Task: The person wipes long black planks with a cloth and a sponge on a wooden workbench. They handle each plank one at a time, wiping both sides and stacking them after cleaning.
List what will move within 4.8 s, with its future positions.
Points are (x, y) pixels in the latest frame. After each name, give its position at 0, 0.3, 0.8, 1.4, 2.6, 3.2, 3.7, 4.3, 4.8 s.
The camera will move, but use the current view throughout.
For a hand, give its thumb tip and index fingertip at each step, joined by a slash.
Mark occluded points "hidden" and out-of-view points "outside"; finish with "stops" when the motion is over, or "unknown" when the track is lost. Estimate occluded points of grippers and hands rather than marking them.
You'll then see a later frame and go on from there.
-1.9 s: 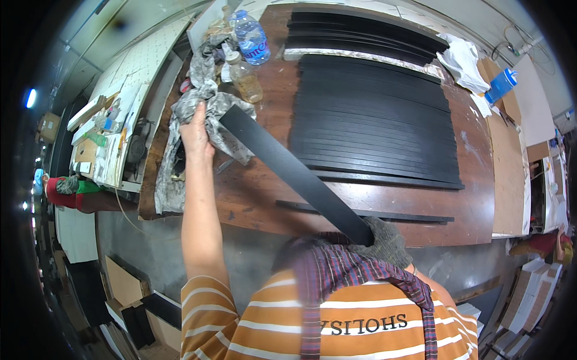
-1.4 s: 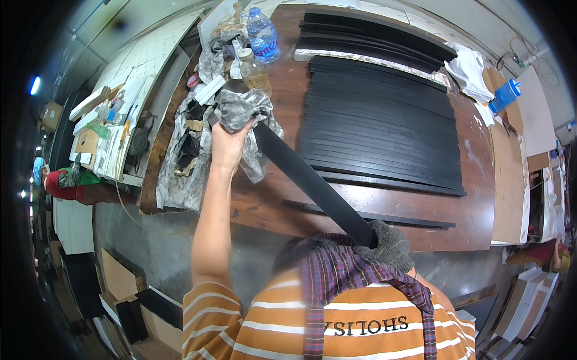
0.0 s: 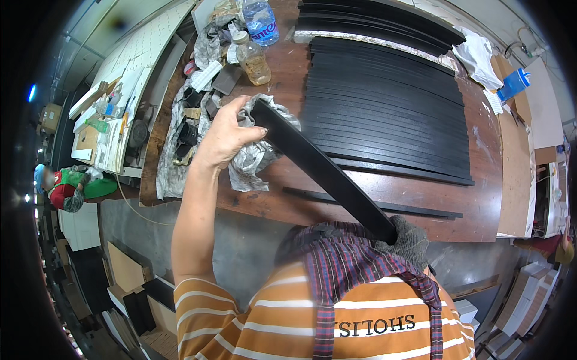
stained grey-white cloth: (260, 144) (261, 144) (266, 170) (266, 170) (266, 170) (266, 170) (266, 170) (266, 170) (298, 128)
long black plank: (320, 169) (320, 169) (329, 160) (312, 151) (305, 152) (305, 153) (311, 155) (318, 148) (339, 166)
black-stained flat scraper: (185, 137) (185, 137) (185, 137) (182, 134) (211, 125) (204, 123) (166, 130) (183, 136) (183, 136)
left hand: (264, 130)/(258, 101) (266, 126)/(258, 100) (244, 147)/(244, 141) (183, 145)/(179, 140) (199, 142)/(199, 134) (188, 141)/(187, 133) (160, 149)/(158, 141) (265, 168)/(261, 149) (290, 150)/(308, 139)
right hand: (374, 247)/(391, 223) (373, 244)/(390, 221) (368, 239)/(386, 216) (359, 231)/(373, 206) (354, 232)/(369, 209) (353, 234)/(369, 211) (355, 234)/(370, 209) (359, 225)/(373, 208) (370, 236)/(385, 221)

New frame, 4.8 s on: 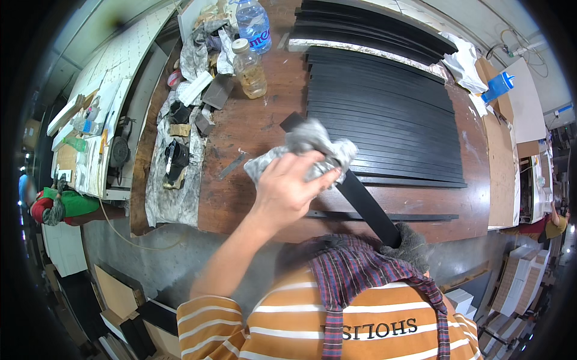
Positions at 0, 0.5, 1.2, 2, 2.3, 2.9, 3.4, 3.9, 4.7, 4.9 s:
stained grey-white cloth: (311, 148) (222, 162) (245, 188) (284, 154) (384, 183) (399, 175) (349, 185) (398, 183) (315, 147) (319, 149)
long black plank: (347, 183) (364, 190) (393, 190) (412, 189) stops
long black plank: (392, 217) (392, 217) (392, 217) (379, 201) (363, 153) (367, 125) (418, 126) (351, 152) (389, 190) (386, 191)
left hand: (306, 173)/(326, 162) (199, 166)/(195, 144) (220, 186)/(215, 164) (272, 160)/(286, 147) (371, 205)/(387, 177) (380, 207)/(402, 196) (374, 173)/(381, 148) (404, 210)/(423, 197) (346, 177)/(342, 139) (347, 171)/(350, 139)
right hand: (381, 248)/(392, 232) (401, 247)/(408, 230) (415, 196)/(414, 185) (402, 240)/(414, 223) (395, 221)/(404, 207) (383, 198)/(392, 178) (428, 194)/(446, 163) (396, 208)/(401, 185) (392, 217)/(399, 199) (389, 219)/(397, 201)

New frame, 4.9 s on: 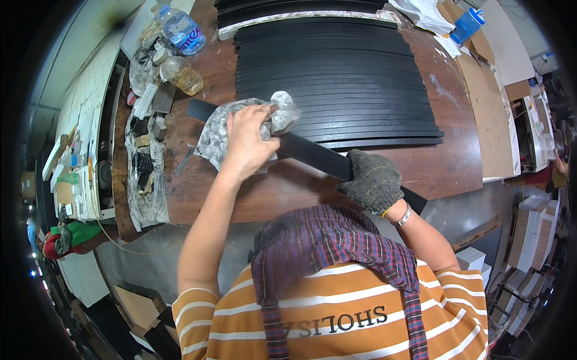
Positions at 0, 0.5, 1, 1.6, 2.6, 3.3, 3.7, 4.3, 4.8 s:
stained grey-white cloth: (242, 126) (228, 110) (125, 128) (129, 87) (340, 56) (344, 153) (280, 175) (232, 216) (215, 201)
long black plank: (308, 152) (298, 159) (272, 154) (253, 147) (368, 98) (425, 73) (374, 106) (325, 176) (375, 211)
left hand: (276, 141)/(272, 107) (234, 120)/(243, 92) (126, 137)/(120, 134) (121, 96)/(119, 96) (336, 93)/(348, 56) (311, 180)/(339, 157) (252, 155)/(261, 147) (204, 186)/(216, 179) (198, 187)/(201, 182)
right hand: (341, 183)/(350, 162) (334, 192)/(348, 178) (355, 211)/(359, 193) (336, 225)/(321, 210) (392, 73)/(364, 61) (419, 74)/(396, 64) (375, 93)/(363, 82) (348, 223)/(350, 192) (376, 261)/(390, 252)

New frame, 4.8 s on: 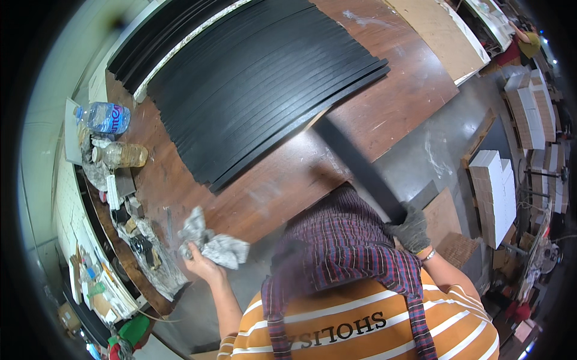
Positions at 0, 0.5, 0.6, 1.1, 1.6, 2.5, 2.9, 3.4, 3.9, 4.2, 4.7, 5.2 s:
stained grey-white cloth: (212, 243) (324, 128) (376, 104) (417, 74) (450, 87) (353, 20) (415, 62) (437, 93) (240, 245) (250, 266) (286, 188) (212, 184)
long black plank: (362, 171) (458, 116) (460, 123) (483, 166) (476, 176) (472, 176) (481, 134) (442, 76) (383, 102) (339, 121) (296, 133) (295, 136)
left hand: (190, 240)/(191, 234) (347, 136)/(326, 120) (388, 124)/(380, 101) (411, 68)/(417, 63) (435, 74)/(446, 75) (372, 26)/(365, 20) (425, 72)/(421, 64) (437, 112)/(443, 93) (245, 251)/(232, 256) (251, 271)/(242, 273) (279, 205)/(266, 193) (190, 193)/(189, 184)
right hand: (387, 220)/(398, 204) (452, 166)/(459, 160) (460, 170)/(467, 164) (469, 197)/(473, 197) (467, 204)/(472, 203) (468, 202)/(473, 201) (480, 165)/(485, 163) (472, 113)/(475, 102) (416, 108)/(413, 87) (358, 125)/(351, 102) (316, 122)/(302, 96) (385, 58)/(395, 44)

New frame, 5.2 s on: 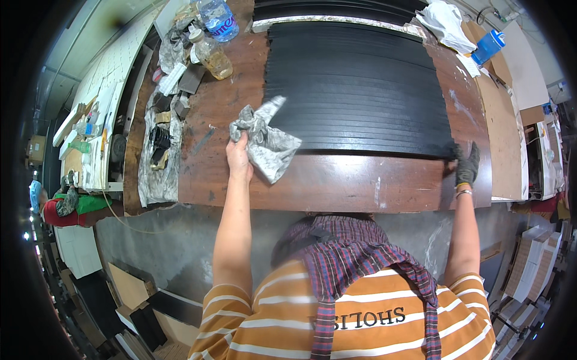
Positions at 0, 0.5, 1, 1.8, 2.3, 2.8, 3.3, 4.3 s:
stained grey-white cloth: (266, 139) (263, 139) (251, 90) (317, 64) (299, 36) (267, 34) (298, 42) (328, 123)
left hand: (244, 131)/(247, 125) (249, 129)/(255, 126) (229, 80)/(240, 77) (323, 79)/(332, 62) (314, 47)/(314, 34) (282, 38)/(283, 30) (316, 58)/(318, 41) (319, 128)/(329, 122)
right hand: (456, 145)/(469, 139) (446, 141)/(451, 134) (449, 101)/(447, 92) (404, 55)/(413, 43) unknown

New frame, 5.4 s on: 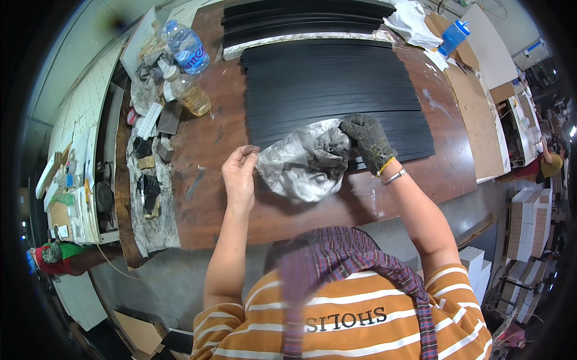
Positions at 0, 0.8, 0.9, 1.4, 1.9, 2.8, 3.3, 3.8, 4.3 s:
stained grey-white cloth: (305, 162) (305, 163) (297, 155) (281, 148) (172, 134) (137, 128) (133, 125) (133, 127) (136, 129)
left hand: (256, 154)/(256, 144) (283, 185)/(292, 159) (262, 169)/(263, 139) (295, 171)/(266, 126) (170, 141)/(167, 128) (130, 139)/(132, 132) (130, 126)/(135, 125) (131, 133)/(125, 127) (132, 138)/(126, 130)
right hand: (338, 135)/(336, 127) (292, 168)/(294, 154) (293, 158)/(290, 143) (279, 149)/(280, 133) (336, 176)/(328, 165) (367, 227)/(366, 223) (358, 229)/(357, 223) (358, 227)/(356, 223) (356, 223)/(354, 219)

